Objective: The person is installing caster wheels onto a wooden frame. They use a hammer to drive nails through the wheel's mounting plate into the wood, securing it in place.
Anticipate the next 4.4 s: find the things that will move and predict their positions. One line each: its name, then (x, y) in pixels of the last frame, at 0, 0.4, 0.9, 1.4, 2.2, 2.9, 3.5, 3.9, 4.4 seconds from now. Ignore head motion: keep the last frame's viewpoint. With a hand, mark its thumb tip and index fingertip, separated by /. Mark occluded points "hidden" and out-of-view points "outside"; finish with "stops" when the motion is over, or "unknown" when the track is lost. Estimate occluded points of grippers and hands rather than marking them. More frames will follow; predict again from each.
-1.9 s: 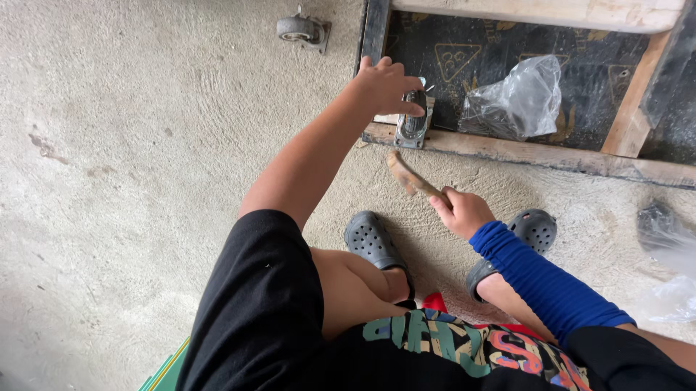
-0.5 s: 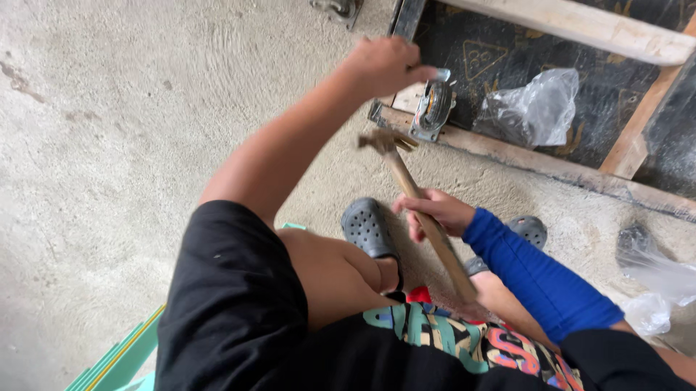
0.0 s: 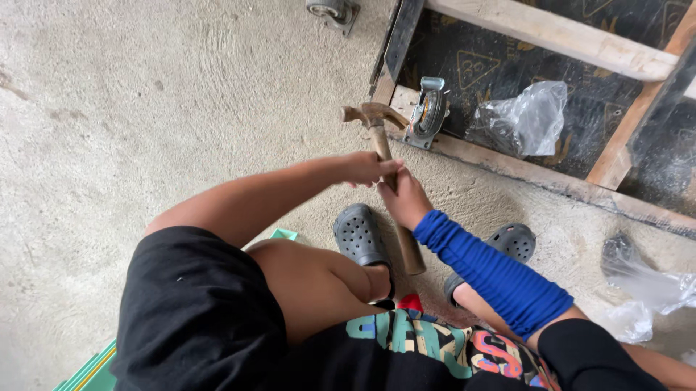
claw hammer with wooden handle: (389, 179) (352, 163) (375, 141) (379, 138) (382, 133) (365, 157) (376, 125) (408, 88) (462, 154)
left hand: (403, 163)/(386, 177) (371, 160)/(365, 161) (374, 154)/(364, 150) (370, 152)/(367, 145) (369, 149)/(363, 141) (377, 164)/(365, 161) (377, 140)/(367, 137) (420, 121)/(414, 99) (383, 81)/(382, 82)
right hand: (382, 183)/(391, 180) (388, 195)/(391, 191) (467, 164)/(491, 141) (466, 160)/(489, 137) (457, 153)/(476, 137) (442, 180)/(466, 151) (353, 184)/(365, 158) (407, 148)/(418, 131) (469, 183)/(476, 170)

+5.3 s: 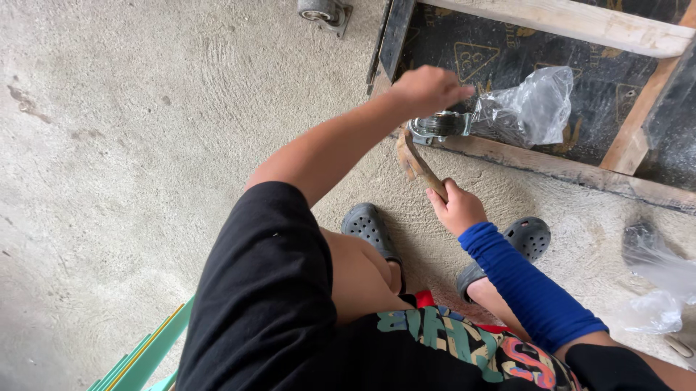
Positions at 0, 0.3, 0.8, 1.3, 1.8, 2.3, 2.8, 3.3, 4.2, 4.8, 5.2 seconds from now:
claw hammer with wooden handle: (426, 176) (425, 177) (427, 165) (418, 177) (419, 178) (416, 184) (428, 172) (431, 170) (415, 180) (407, 180) (432, 169)
swivel caster wheel with brake: (438, 125) (438, 112) (438, 112) (438, 112) (438, 112) (438, 112) (438, 112) (442, 112) (450, 112) stops
left hand: (477, 91)/(453, 98) (413, 30)/(398, 40) (391, 32)/(379, 40) (392, 33)/(378, 41) (387, 33)/(376, 40) (383, 34)/(372, 44) (391, 71)/(386, 69) (427, 136)/(451, 92) (449, 135)/(431, 116) stops
right hand: (428, 191)/(440, 191) (429, 194)/(436, 196) (432, 185)/(436, 190) (426, 189)/(433, 192) (427, 195)/(435, 197) (423, 197)/(433, 194) (434, 191)/(445, 196) (438, 186)/(450, 189) (419, 191)/(431, 194) (414, 193)/(427, 198) (436, 186)/(444, 195)

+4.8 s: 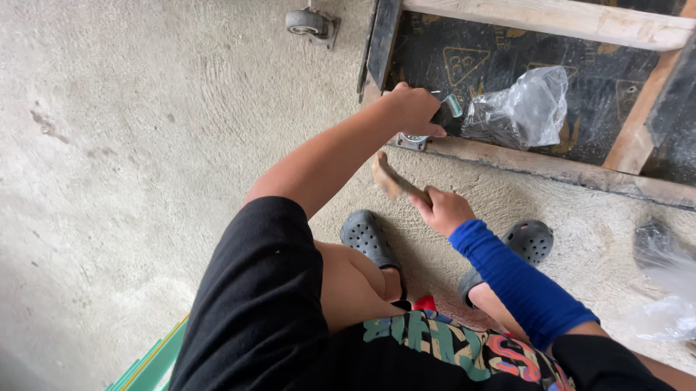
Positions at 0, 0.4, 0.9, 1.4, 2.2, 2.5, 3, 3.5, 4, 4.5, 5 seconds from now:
claw hammer with wooden handle: (406, 186) (430, 174) (447, 189) (455, 180) (501, 210) (523, 210) (469, 209) (487, 224) (462, 215) (483, 232) (484, 187)
left hand: (443, 137)/(424, 115) (444, 139)/(424, 119) (445, 138)/(423, 119) (450, 135)/(425, 119) (453, 110)/(436, 91) (409, 83)/(393, 78) (355, 137)/(343, 121) (372, 147)/(366, 147) (376, 148)/(370, 145) (400, 149)/(411, 127) (389, 143)/(388, 116)
right hand: (412, 199)/(427, 202) (435, 191)/(443, 199) (424, 188)/(446, 189) (426, 178)/(454, 178) (473, 213)/(487, 204) (490, 212)/(504, 202) (444, 206)/(459, 213) (464, 215)/(478, 223) (446, 209)/(453, 217) (464, 223)/(468, 227) (465, 175)/(471, 183)

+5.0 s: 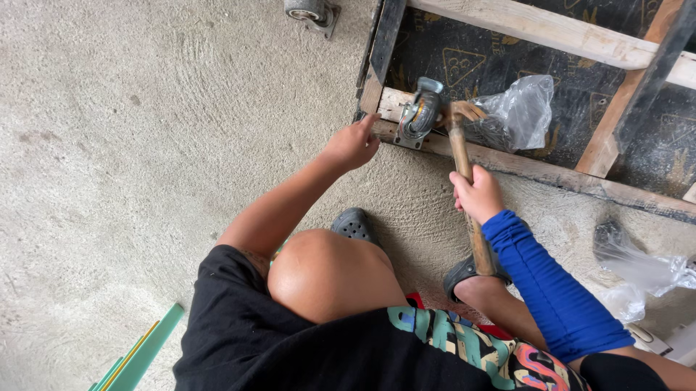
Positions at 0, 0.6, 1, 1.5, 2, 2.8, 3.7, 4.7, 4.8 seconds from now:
claw hammer with wooden handle: (470, 187) (469, 168) (483, 180) (473, 213) (445, 184) (469, 218) (396, 191) (425, 181) (425, 180)
swivel caster wheel with brake: (421, 112) (409, 117) (408, 121) (418, 114) (437, 117) stops
left hand: (378, 141)/(378, 113) (374, 117)/(404, 75) (388, 128)/(394, 96) (402, 100)/(400, 99) (363, 100)/(363, 100) (392, 141)/(405, 126) (391, 160)/(394, 166) (380, 146)/(390, 123) (396, 170)/(413, 137)
right hand: (452, 175)/(458, 183) (451, 165)/(460, 171) (467, 171)/(471, 178) (459, 217)/(467, 217) (430, 177)/(443, 183) (460, 211)/(461, 222) (388, 206)/(394, 201) (422, 191)/(421, 172) (425, 186)/(427, 164)

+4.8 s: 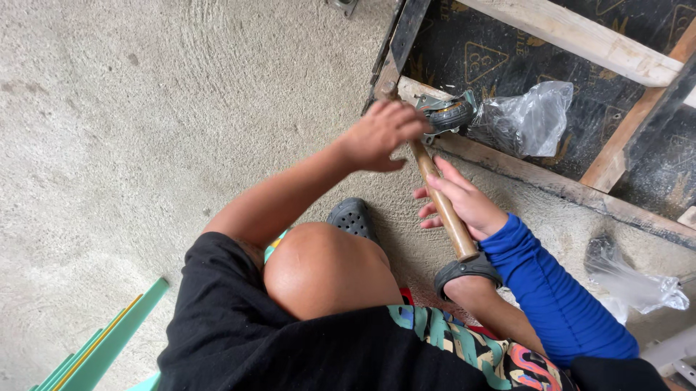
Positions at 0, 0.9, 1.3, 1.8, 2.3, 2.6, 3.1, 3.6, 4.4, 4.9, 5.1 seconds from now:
claw hammer with wooden handle: (431, 177) (429, 146) (435, 138) (427, 129) (425, 130) (431, 131) (437, 135) (430, 126) (423, 142) (384, 152) (410, 154)
left hand: (402, 164)/(424, 131) (435, 160)/(425, 145) (439, 153)/(437, 134) (428, 147)/(424, 129) (421, 147)/(424, 129) (425, 147)/(428, 133) (431, 146)/(434, 127) (436, 133)/(430, 122) (421, 148)/(420, 138) (399, 158)/(398, 150) (407, 123)/(409, 87)
right hand: (431, 183)/(434, 160) (446, 182)/(450, 197) (455, 165)/(461, 181) (434, 151)/(439, 166) (435, 163)/(436, 165) (557, 268)/(563, 190) (460, 197)/(459, 158) (445, 141)/(457, 153) (452, 179)/(458, 144) (392, 184)/(405, 165) (407, 187)/(410, 158)

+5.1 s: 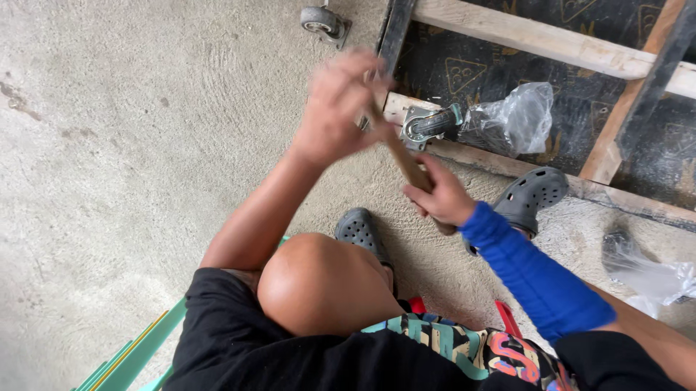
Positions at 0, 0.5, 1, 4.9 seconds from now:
claw hammer with wooden handle: (405, 161) (424, 197) (444, 188) (432, 206)
left hand: (390, 127)/(386, 95) (327, 53)/(337, 58) (320, 47)/(334, 56) (310, 29)/(321, 40)
right hand: (404, 191)/(405, 165) (417, 208)/(418, 207) (426, 202)/(426, 202) (429, 219)/(438, 223)

